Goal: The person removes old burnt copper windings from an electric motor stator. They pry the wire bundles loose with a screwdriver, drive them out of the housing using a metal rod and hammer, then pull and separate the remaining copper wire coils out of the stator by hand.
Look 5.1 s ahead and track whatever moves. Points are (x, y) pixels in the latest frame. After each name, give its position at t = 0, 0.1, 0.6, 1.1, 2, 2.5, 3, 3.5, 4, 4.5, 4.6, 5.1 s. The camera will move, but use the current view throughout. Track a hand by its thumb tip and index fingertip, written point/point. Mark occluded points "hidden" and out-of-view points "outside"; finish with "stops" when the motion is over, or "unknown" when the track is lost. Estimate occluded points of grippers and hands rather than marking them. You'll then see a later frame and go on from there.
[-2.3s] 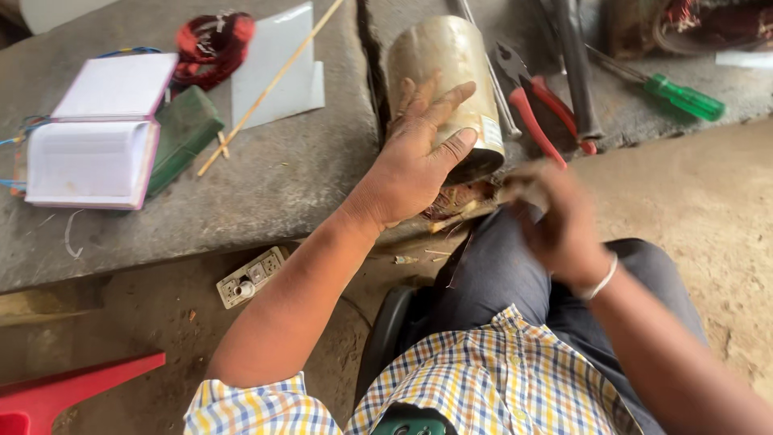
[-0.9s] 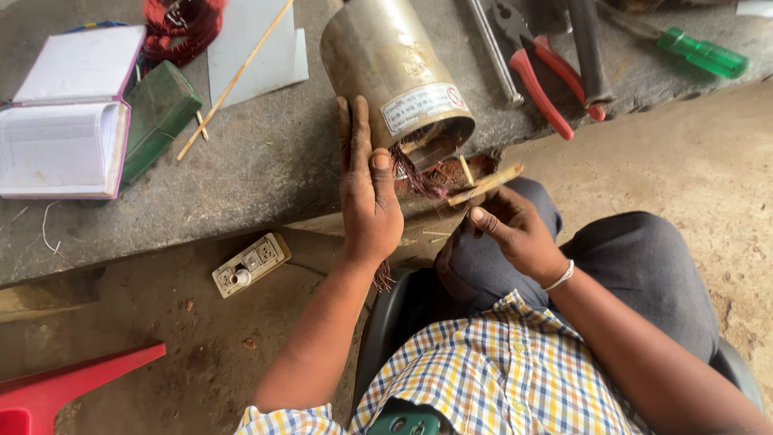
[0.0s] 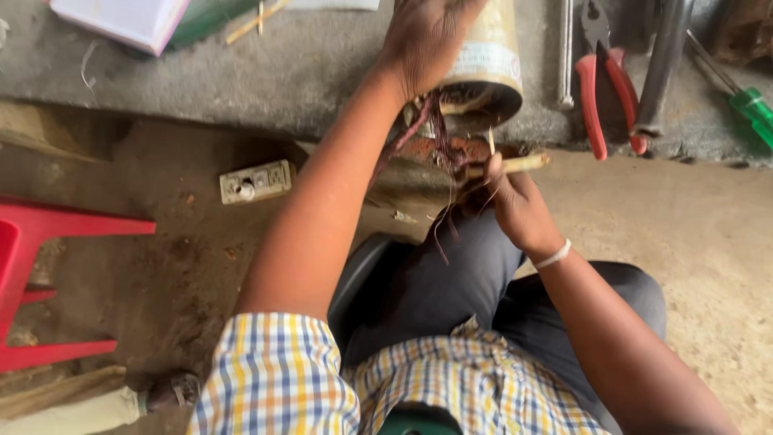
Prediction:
cylindrical metal motor stator housing: (477, 54) (477, 60) (505, 54) (487, 48) (451, 36) (449, 38) (450, 33) (454, 43) (454, 57) (441, 43) stops
copper wire bundle: (444, 147) (444, 147) (444, 147) (444, 147) (428, 145) (433, 148) (433, 148) (433, 148) (433, 148) (433, 148) (433, 148) (426, 155)
long wooden slot wedge: (510, 166) (506, 170) (536, 190) (504, 205) (441, 201) (455, 181) (469, 183) (489, 210) (520, 325) (547, 274) (552, 264) (575, 219)
short wooden slot wedge: (492, 141) (492, 141) (492, 141) (492, 141) (446, 169) (459, 157) (459, 157) (459, 157) (459, 157) (459, 157) (459, 157) (546, 194)
left hand: outside (483, 2)/outside outside/(514, 6) unknown
right hand: (492, 155)/(476, 177) (485, 170)/(468, 186) (493, 193)/(485, 208) (494, 202)/(500, 178) (430, 183)/(433, 180) (471, 175)/(465, 169) (477, 159)/(447, 175) (456, 190)/(460, 219) (510, 315)/(511, 325) (620, 243)/(638, 223) (584, 217)/(590, 195) (458, 175)/(466, 180)

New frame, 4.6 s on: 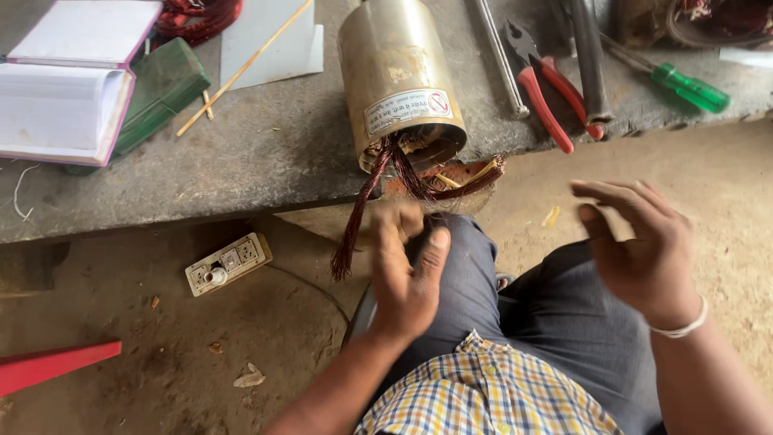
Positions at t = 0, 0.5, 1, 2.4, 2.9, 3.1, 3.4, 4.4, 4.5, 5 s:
cylindrical metal motor stator housing: (400, 82) (400, 82) (400, 82) (400, 82) (400, 82) (400, 82) (400, 82) (472, 86) (463, 88) (451, 84)
copper wire bundle: (429, 190) (410, 191) (421, 197) (434, 194) (433, 193) (433, 193) (433, 193) (478, 179) (481, 185) (452, 175)
long wooden slot wedge: (540, 258) (545, 209) stops
short wooden slot wedge: (448, 181) (532, 194) (597, 205) hidden hidden hidden hidden hidden hidden hidden
left hand: (437, 225)/(424, 211) (429, 198)/(434, 191) (430, 198)/(436, 197) (469, 225)/(458, 182) (479, 222)/(491, 226) (475, 220)/(486, 220) (474, 226)/(482, 214) (469, 22)/(456, 19) (471, 14)/(451, 0) outside
right hand: (577, 208)/(575, 186) (442, 201)/(450, 204) (596, 215)/(595, 203) (607, 151)/(578, 147) (272, 82)/(277, 72) unknown

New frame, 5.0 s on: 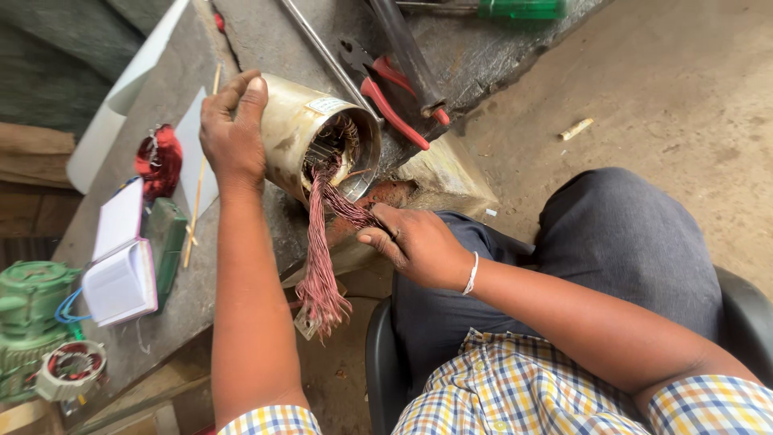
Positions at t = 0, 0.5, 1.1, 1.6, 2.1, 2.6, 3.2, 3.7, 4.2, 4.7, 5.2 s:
cylindrical metal motor stator housing: (312, 139) (309, 136) (312, 149) (319, 144) (317, 154) (302, 164) (302, 157) (299, 162) (301, 179) stops
copper wire bundle: (355, 214) (348, 236) (366, 237) (366, 237) (334, 242) (350, 237) (356, 227) (357, 236) (379, 239) (382, 232) (384, 223)
left hand: (258, 84)/(255, 78) (245, 112)/(248, 95) (234, 145)/(232, 124) (241, 116)/(248, 109) (236, 136)/(250, 126) (215, 147)/(234, 140) (208, 146)/(222, 142) (207, 153)/(226, 147) (327, 306)/(328, 293) (375, 252)/(375, 244) (383, 242)/(376, 233)
right hand: (364, 241)/(384, 229) (408, 207)/(369, 211) (516, 221)/(492, 187) (461, 32)/(423, 89) (331, 294)/(320, 249) (339, 264)/(352, 249) (360, 254)/(374, 254) (368, 266)/(374, 273) (404, 295)/(391, 249) (481, 261)/(478, 231) (414, 253)/(425, 243)

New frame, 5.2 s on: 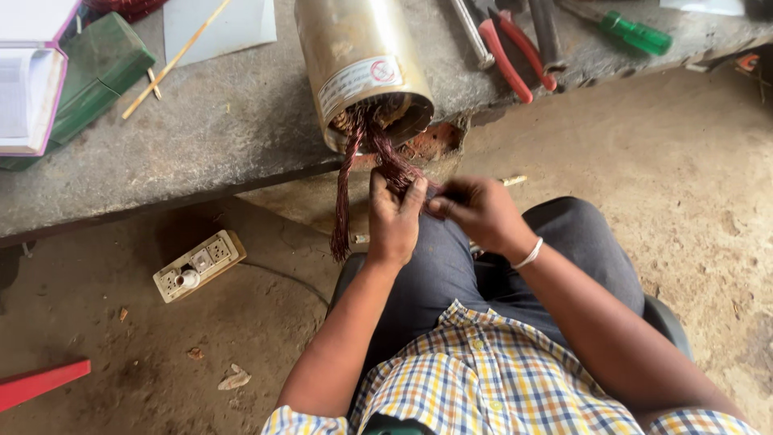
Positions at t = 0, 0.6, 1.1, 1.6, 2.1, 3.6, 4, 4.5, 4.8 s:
copper wire bundle: (401, 172) (416, 165) (422, 160) (412, 161) (413, 157) (414, 150) (416, 147) (426, 145) (418, 152)
left hand: (420, 180)/(411, 171) (414, 188)/(416, 186) (406, 181)/(415, 179) (408, 189)/(407, 182) (394, 195)/(391, 187) (388, 185)/(387, 175) (382, 176)/(384, 171) (386, 177)/(385, 173) (390, 181)/(391, 175)
right hand: (436, 205)/(441, 203) (436, 205)/(429, 215) (465, 215)/(450, 182) (421, 189)/(427, 182) (424, 201)/(420, 193) (416, 173)/(407, 161) (416, 179)/(413, 176) (426, 177)/(426, 178) (413, 186)/(408, 176)

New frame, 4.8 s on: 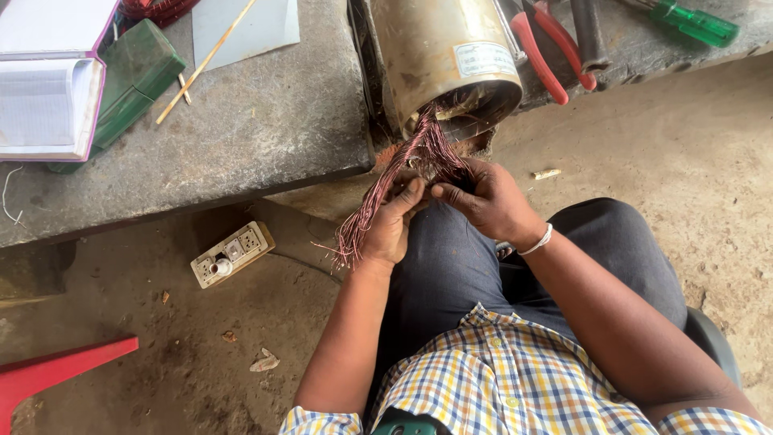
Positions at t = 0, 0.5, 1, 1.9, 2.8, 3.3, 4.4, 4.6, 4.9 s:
cylindrical metal motor stator housing: (444, 63) (444, 63) (444, 63) (444, 63) (444, 63) (391, 72) (398, 59) (398, 59) (386, 62)
copper wire bundle: (443, 155) (440, 159) (449, 152) (400, 169) (395, 168) stops
left hand: (413, 183)/(415, 177) (419, 188)/(422, 183) (419, 176)/(425, 173) (403, 165)/(414, 175) (414, 191)/(421, 199) (407, 189)/(413, 198) (382, 194)/(398, 203) (387, 192)/(399, 205) (379, 194)/(396, 209)
right hand: (437, 191)/(432, 179) (439, 192)/(440, 188) (448, 185)/(449, 186) (450, 207)/(475, 133) (423, 184)/(420, 137) (430, 128)/(415, 114) (436, 163)/(452, 127) (397, 151)/(477, 62) (410, 125)/(446, 50)

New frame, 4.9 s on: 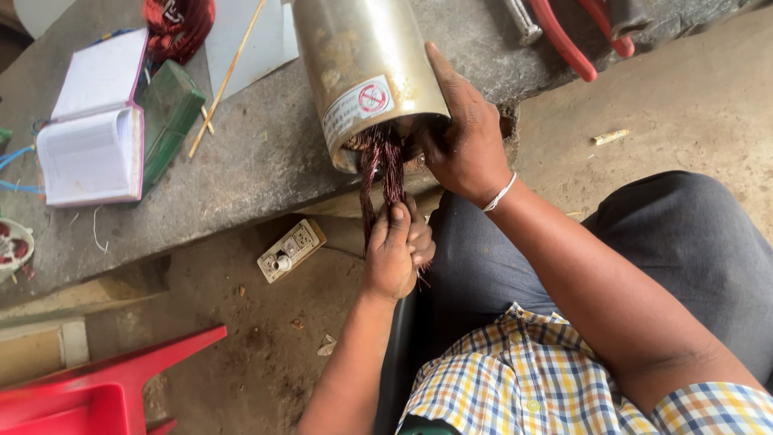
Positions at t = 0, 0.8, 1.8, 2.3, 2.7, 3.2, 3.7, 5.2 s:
copper wire bundle: (394, 181) (438, 196) (438, 196) (381, 179) (365, 174) (378, 185) (372, 192) (393, 172)
left hand: (394, 202)/(414, 215) (405, 181)/(397, 171) (430, 196)/(384, 189) (407, 200)/(409, 175) (388, 203)/(395, 182) (412, 203)/(418, 184) (422, 201)/(425, 185) (395, 208)/(399, 197)
right hand: (416, 127)/(438, 45) (411, 123)/(436, 35) (409, 130)/(433, 39) (408, 121)/(435, 48) (418, 119)/(443, 48) (434, 170)/(430, 157) (415, 162)/(421, 159) (437, 107)/(452, 66)

